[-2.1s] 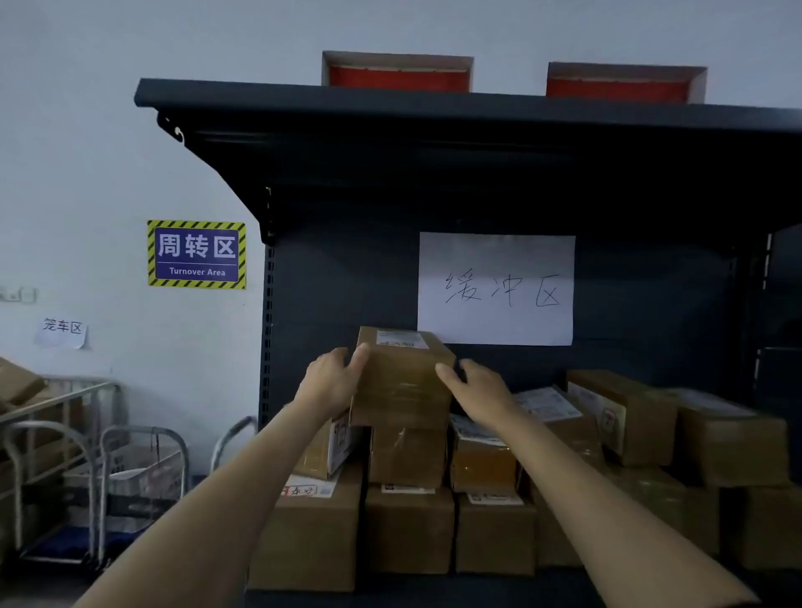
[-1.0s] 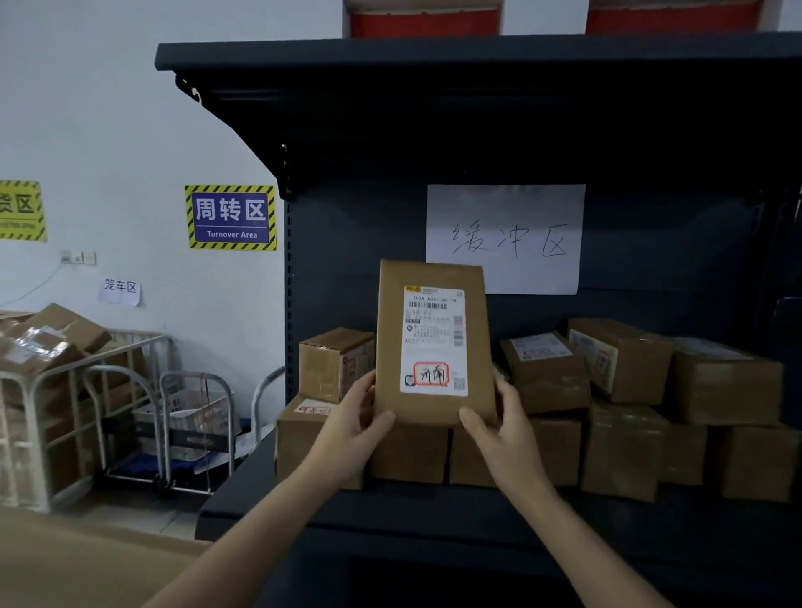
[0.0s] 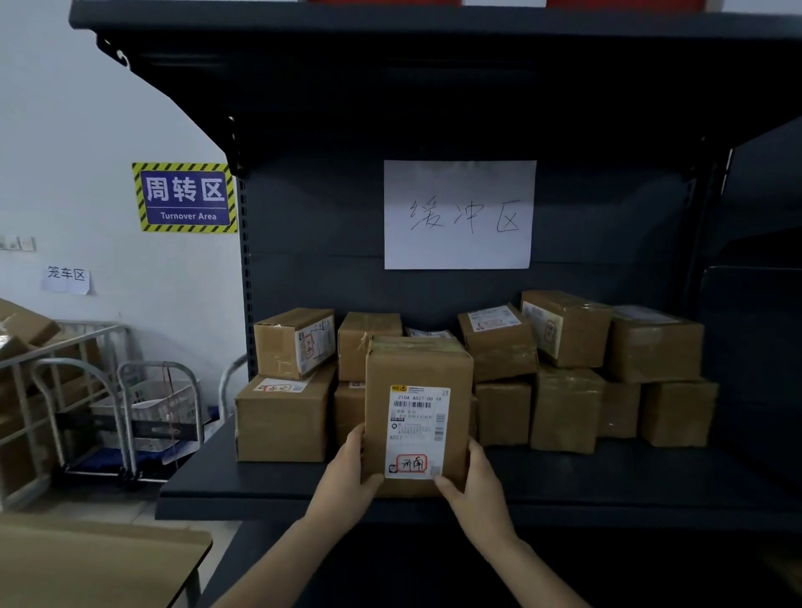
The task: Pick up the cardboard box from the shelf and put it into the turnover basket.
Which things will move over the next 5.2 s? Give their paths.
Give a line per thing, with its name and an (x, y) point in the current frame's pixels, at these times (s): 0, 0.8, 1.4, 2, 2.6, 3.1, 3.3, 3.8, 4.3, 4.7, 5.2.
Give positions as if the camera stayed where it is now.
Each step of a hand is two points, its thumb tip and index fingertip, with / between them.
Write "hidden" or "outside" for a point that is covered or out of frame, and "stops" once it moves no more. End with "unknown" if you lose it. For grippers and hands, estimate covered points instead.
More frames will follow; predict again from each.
small cardboard box with white label: (497, 341) (497, 341) (497, 341) (499, 341) (527, 314) (537, 309) (525, 323) (505, 342) (497, 343) stops
left hand: (382, 473)/(360, 417) (392, 464)/(350, 408) (461, 312)/(436, 286) (487, 328)/(473, 333) (508, 307)/(496, 310) (521, 325)/(503, 314) (517, 333)/(505, 326) (503, 321)/(498, 316) (462, 300)/(446, 286) (323, 308)/(311, 295) (302, 330)/(273, 309)
right hand: (433, 476)/(457, 431) (482, 457)/(507, 416) (531, 347)/(543, 327) (522, 318)/(521, 331) (558, 317)/(555, 316) (565, 325)/(569, 318) (547, 337)/(552, 328) (529, 334)/(529, 325) (512, 299)/(526, 274) (373, 280)/(390, 255) (300, 340)/(318, 328)

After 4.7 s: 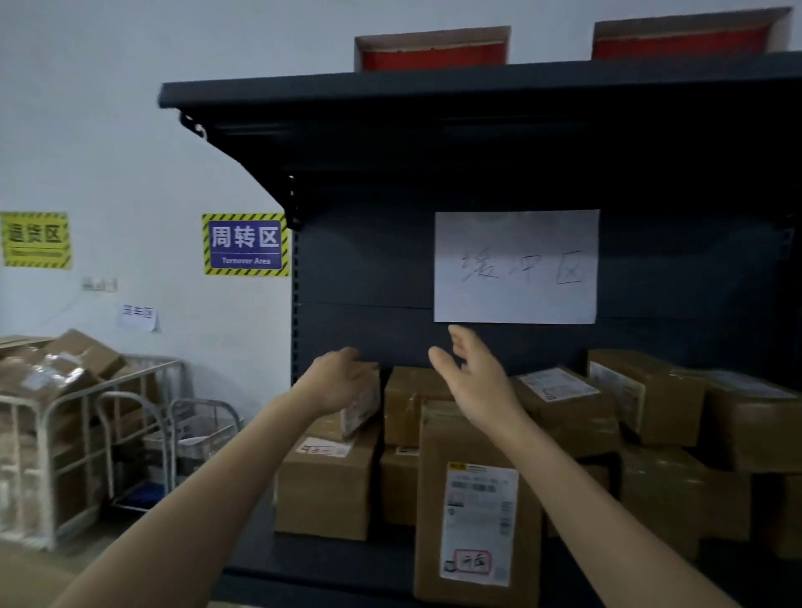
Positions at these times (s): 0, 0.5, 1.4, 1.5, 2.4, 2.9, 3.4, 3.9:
large cardboard box with white label: (479, 508) (479, 508) (479, 508) (479, 508) (484, 498) (491, 498) (478, 480) (381, 460)
small cardboard box with pen-marked label: (348, 404) (339, 398) (322, 476) (327, 496) (377, 522) (384, 526) (365, 524) (242, 536)
left hand: (372, 367)/(360, 351) (348, 388)/(319, 363) (307, 526)/(291, 487) (311, 564)/(295, 497) (365, 570)/(352, 516) (366, 552)/(369, 522) (347, 550)/(342, 511) (213, 571)/(213, 530)
right hand: (429, 343)/(446, 315) (347, 402)/(366, 388) (340, 503)/(344, 464) (351, 525)/(356, 477) (527, 565)/(536, 513) (528, 547)/(530, 505) (525, 528)/(522, 488) (430, 504)/(432, 463)

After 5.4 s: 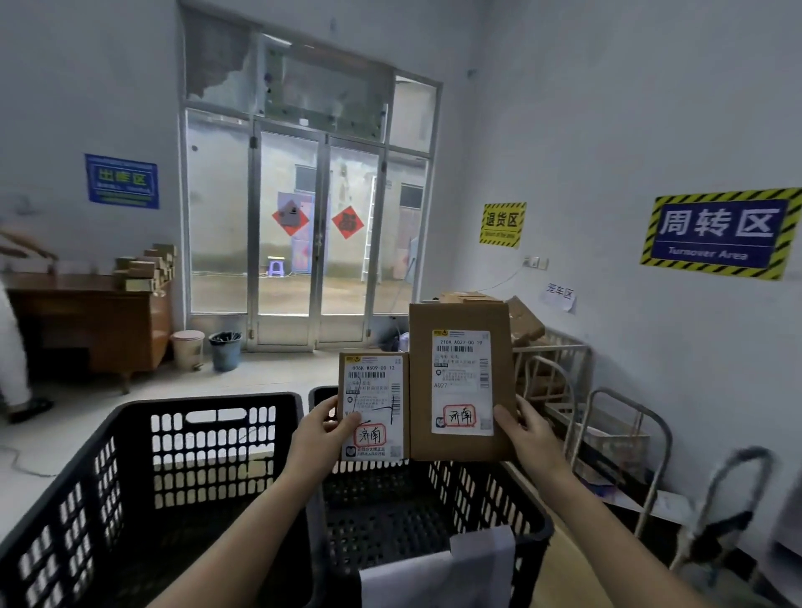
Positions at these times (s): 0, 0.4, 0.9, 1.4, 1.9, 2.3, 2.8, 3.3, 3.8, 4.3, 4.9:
large cardboard box with white label: (461, 381) (420, 388) (397, 451) (394, 474) (392, 475) (392, 473) (394, 466) stops
small cardboard box with pen-marked label: (373, 406) (360, 408) (349, 467) (348, 483) (345, 493) (346, 491) (347, 482) stops
left hand: (360, 414)/(354, 396) (350, 409)/(347, 406) (338, 468)/(333, 472) (339, 481)/(334, 490) (338, 492)/(329, 502) (342, 491)/(327, 495) (356, 485)/(342, 470) (358, 479)/(346, 465) (389, 463)/(377, 450) (406, 470)/(396, 452) (517, 522)/(507, 488)
right hand: (493, 404)/(493, 389) (444, 400)/(447, 393) (420, 455)/(425, 455) (417, 474)/(420, 480) (413, 473)/(416, 480) (412, 471)/(421, 472) (395, 482)/(393, 490) (394, 473)/(393, 463) (410, 454)/(408, 447) (446, 460)/(452, 444) (578, 552)/(593, 523)

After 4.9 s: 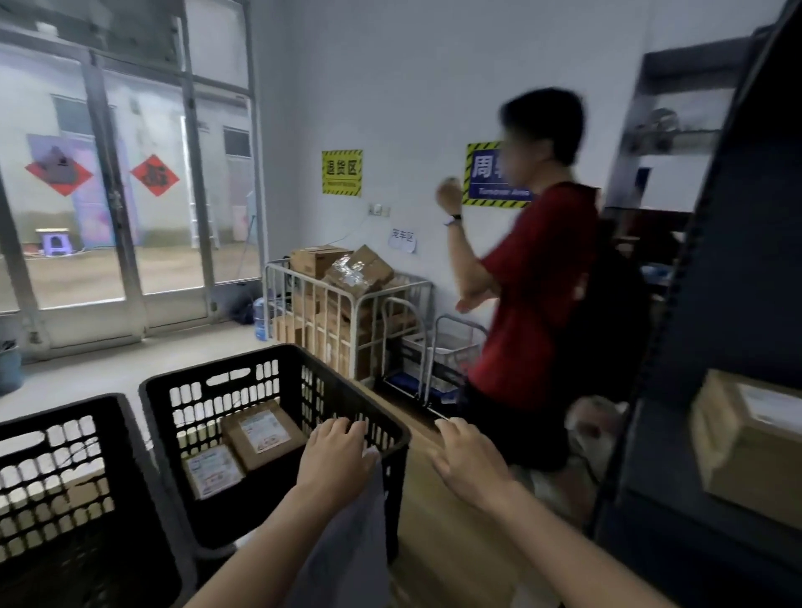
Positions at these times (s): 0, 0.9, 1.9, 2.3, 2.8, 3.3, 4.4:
left hand: (377, 440)/(367, 415) (772, 532)/(732, 486) outside outside outside outside outside
right hand: (426, 444)/(435, 419) outside outside outside outside outside outside

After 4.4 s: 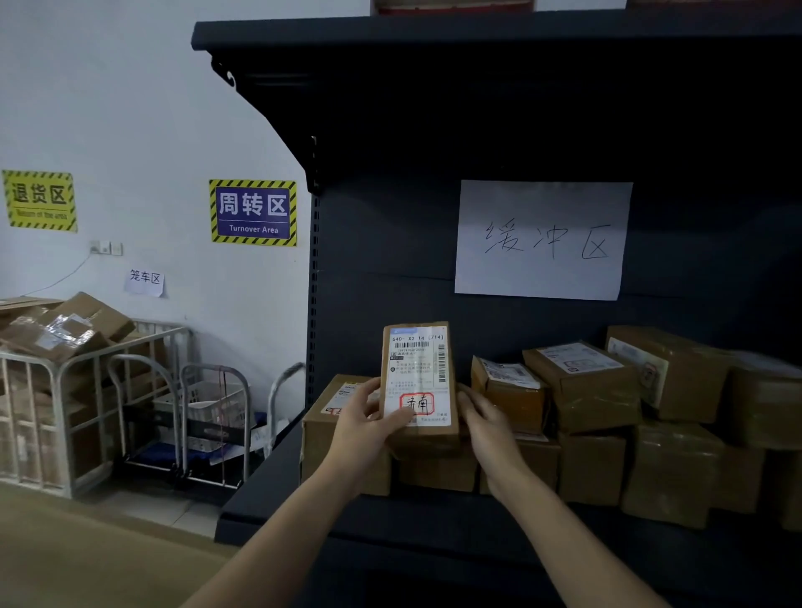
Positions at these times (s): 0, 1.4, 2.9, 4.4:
taped cardboard box with blue-topped label: (419, 386) (425, 467) (410, 456) (410, 456)
left hand: (413, 411)/(391, 380) (415, 513)/(393, 443) (495, 386)/(495, 395) (560, 362)/(551, 372)
right hand: (458, 391)/(448, 381) (451, 504)/(460, 457) (523, 397)/(531, 385) (608, 390)/(613, 375)

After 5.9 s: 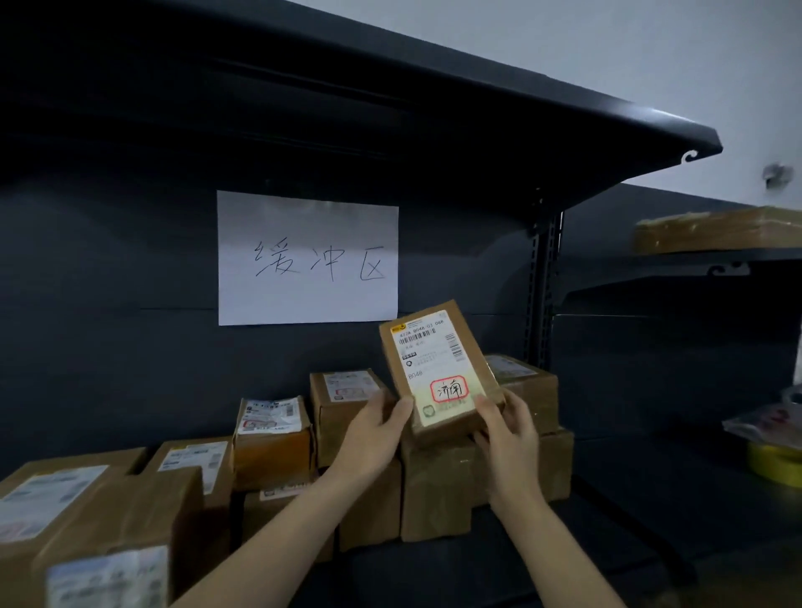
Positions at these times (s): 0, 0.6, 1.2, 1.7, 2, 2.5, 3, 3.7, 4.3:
taped cardboard box with blue-topped label: (119, 552) (119, 552) (119, 552) (119, 552) (132, 576) (145, 569) (81, 585) outside hidden
cardboard box with green-edged label: (440, 371) (366, 510) (289, 562) (273, 549) (270, 548) (269, 548) (236, 549) outside hidden
left hand: (413, 395)/(404, 378) (328, 573)/(324, 502) outside/(221, 573) outside outside outside outside outside unknown
right hand: (474, 396)/(487, 382) (392, 581)/(406, 520) outside/(325, 564) outside/(302, 552) outside/(300, 549) outside/(298, 546) outside/(268, 546) outside unknown

